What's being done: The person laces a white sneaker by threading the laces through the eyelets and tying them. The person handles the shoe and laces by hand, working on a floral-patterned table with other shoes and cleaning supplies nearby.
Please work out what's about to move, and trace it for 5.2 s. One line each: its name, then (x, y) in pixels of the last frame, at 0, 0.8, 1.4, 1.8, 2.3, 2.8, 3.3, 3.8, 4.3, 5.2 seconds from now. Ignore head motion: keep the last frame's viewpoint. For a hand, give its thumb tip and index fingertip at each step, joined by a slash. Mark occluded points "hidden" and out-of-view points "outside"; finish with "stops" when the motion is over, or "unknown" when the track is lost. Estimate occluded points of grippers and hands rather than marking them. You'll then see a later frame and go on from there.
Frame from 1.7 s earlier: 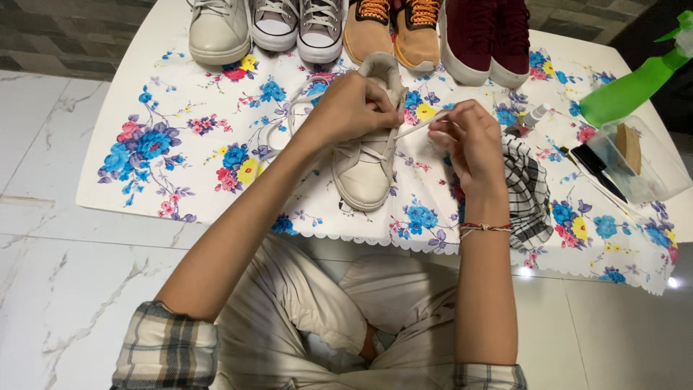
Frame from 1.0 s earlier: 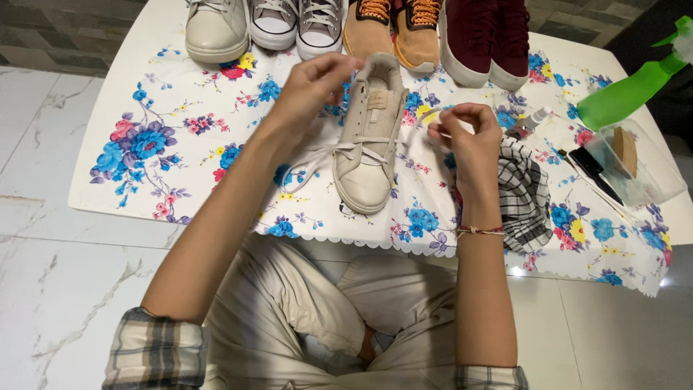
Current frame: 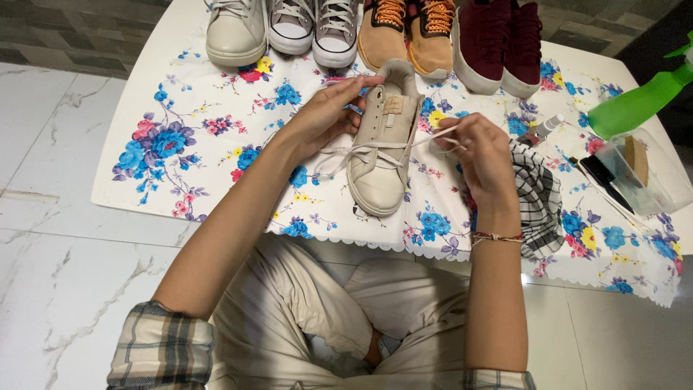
left hand: (363, 77)/(378, 79) (370, 82)/(380, 78) (385, 112)/(382, 80) (386, 109)/(381, 81) (387, 109)/(382, 81) (347, 68)/(358, 55) (305, 123)/(291, 116) (282, 128)/(284, 122) (298, 82)/(301, 85) (347, 94)/(353, 75)
right hand: (458, 126)/(456, 130) (450, 124)/(452, 114) (429, 137)/(425, 136) (470, 122)/(463, 122) (517, 113)/(514, 113) (449, 127)/(440, 128) (447, 120)/(443, 126) (444, 119)/(439, 127) (443, 119)/(434, 130) (443, 119)/(432, 130)

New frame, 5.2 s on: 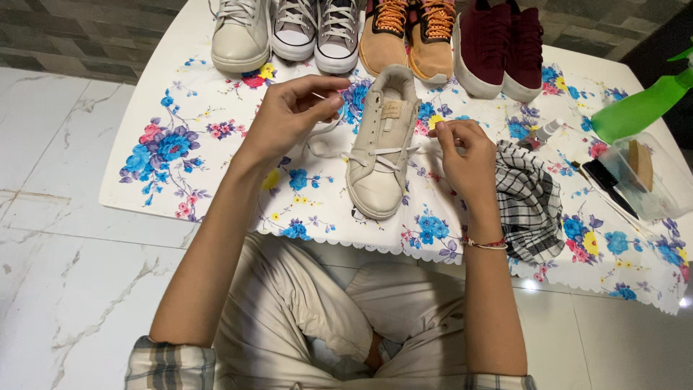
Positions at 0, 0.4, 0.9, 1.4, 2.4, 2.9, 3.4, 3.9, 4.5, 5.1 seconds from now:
white shoelace: (381, 155) (381, 155) (386, 157) (388, 158) (395, 160) (396, 160) (392, 158) (388, 160) stops
left hand: (343, 101)/(349, 82) (357, 123)/(359, 111) (377, 145)/(383, 126) (384, 147)/(393, 138) (396, 156)/(399, 151) (395, 159)/(392, 157) (405, 165)/(393, 158) (394, 140)/(401, 139) (385, 115)/(368, 112) (383, 119)/(362, 105)
right hand: (441, 124)/(430, 135) (437, 122)/(436, 126) (402, 156)/(408, 158) (398, 154)/(406, 159) (411, 157)/(408, 159) (411, 155)/(408, 159) (408, 157)/(408, 160) (414, 154)/(408, 158) (407, 168)/(408, 163) (450, 150)/(449, 150)

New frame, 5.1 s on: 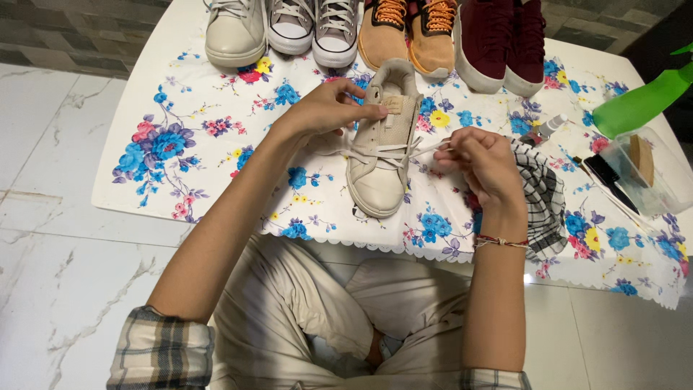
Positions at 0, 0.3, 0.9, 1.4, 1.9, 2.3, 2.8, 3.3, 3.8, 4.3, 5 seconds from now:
right hand: (452, 145)/(450, 146) (489, 124)/(485, 128) (476, 118)/(478, 119) (419, 154)/(418, 146) (443, 135)/(444, 136) (516, 110)/(515, 113) (445, 130)/(440, 132) (421, 157)/(420, 154) (474, 128)/(466, 127) (505, 113)/(497, 111) (418, 146)/(413, 173)

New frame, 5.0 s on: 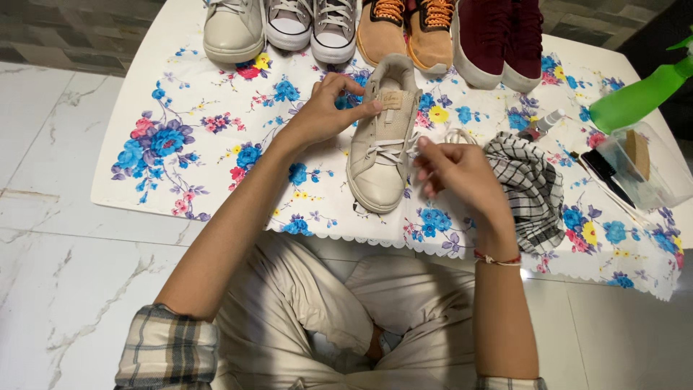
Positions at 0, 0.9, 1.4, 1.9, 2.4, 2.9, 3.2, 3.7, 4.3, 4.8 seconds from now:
white shoelace: (397, 149) (407, 148) stops
left hand: (384, 109)/(364, 98) (383, 108)/(364, 97) (387, 111)/(364, 95) (386, 110)/(364, 96) (386, 108)/(364, 89) (385, 99)/(393, 96) (376, 91)/(383, 74) (367, 81)/(369, 76) (366, 85)/(362, 82) (369, 91)/(364, 89)
right hand: (416, 140)/(411, 168) (445, 139)/(440, 145) (462, 121)/(456, 135) (438, 153)/(439, 144) (452, 91)/(457, 84) (432, 98)/(434, 104) (446, 115)/(441, 102) (472, 74)/(459, 51) (443, 129)/(445, 127) (453, 125)/(448, 114)

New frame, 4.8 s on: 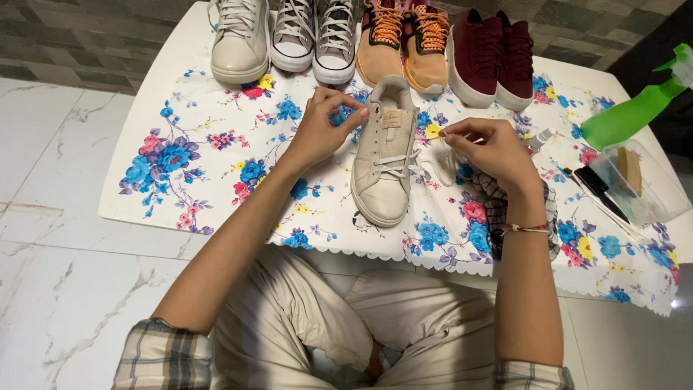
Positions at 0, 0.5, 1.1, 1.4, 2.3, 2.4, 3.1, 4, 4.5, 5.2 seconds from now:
white shoelace: (408, 164) (403, 163) (394, 162) (390, 163) (388, 165) (387, 165) (392, 161) (383, 159) (379, 159) (388, 163)
left hand: (368, 111)/(363, 108) (379, 126)/(365, 114) (385, 138)/(368, 143) (377, 133)/(371, 141) (373, 128)/(372, 138) (370, 139)/(370, 145) (374, 154)/(373, 154) (299, 143)/(299, 142) (250, 115)/(245, 119) (368, 150)/(369, 144)
right hand: (449, 143)/(444, 133) (420, 145)/(420, 135) (398, 156)/(399, 144) (395, 157)/(394, 147) (383, 153)/(383, 146) (384, 153)/(385, 147) (450, 117)/(423, 128) (404, 125)/(409, 137) stops

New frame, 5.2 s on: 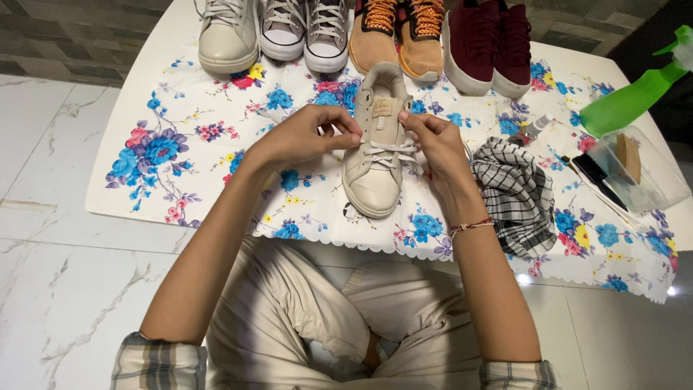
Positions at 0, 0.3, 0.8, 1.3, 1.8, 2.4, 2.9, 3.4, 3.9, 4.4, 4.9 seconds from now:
left hand: (359, 140)/(361, 134) (357, 148)/(359, 149) (327, 128)/(328, 135) (292, 99)/(293, 101) (229, 78)/(224, 77) (361, 144)/(356, 138) (343, 140)/(337, 141) (323, 129)/(321, 133) (323, 122)/(323, 123) (305, 85)/(302, 102) (308, 88)/(303, 110)
right hand: (396, 112)/(400, 124) (396, 113)/(399, 123) (399, 115)/(402, 123) (402, 112)/(403, 123) (401, 109)/(399, 121) (400, 112)/(398, 121) (401, 112)/(400, 120) (404, 114)/(402, 121) (404, 113)/(402, 121) (464, 103)/(439, 110) (468, 133)/(466, 130)

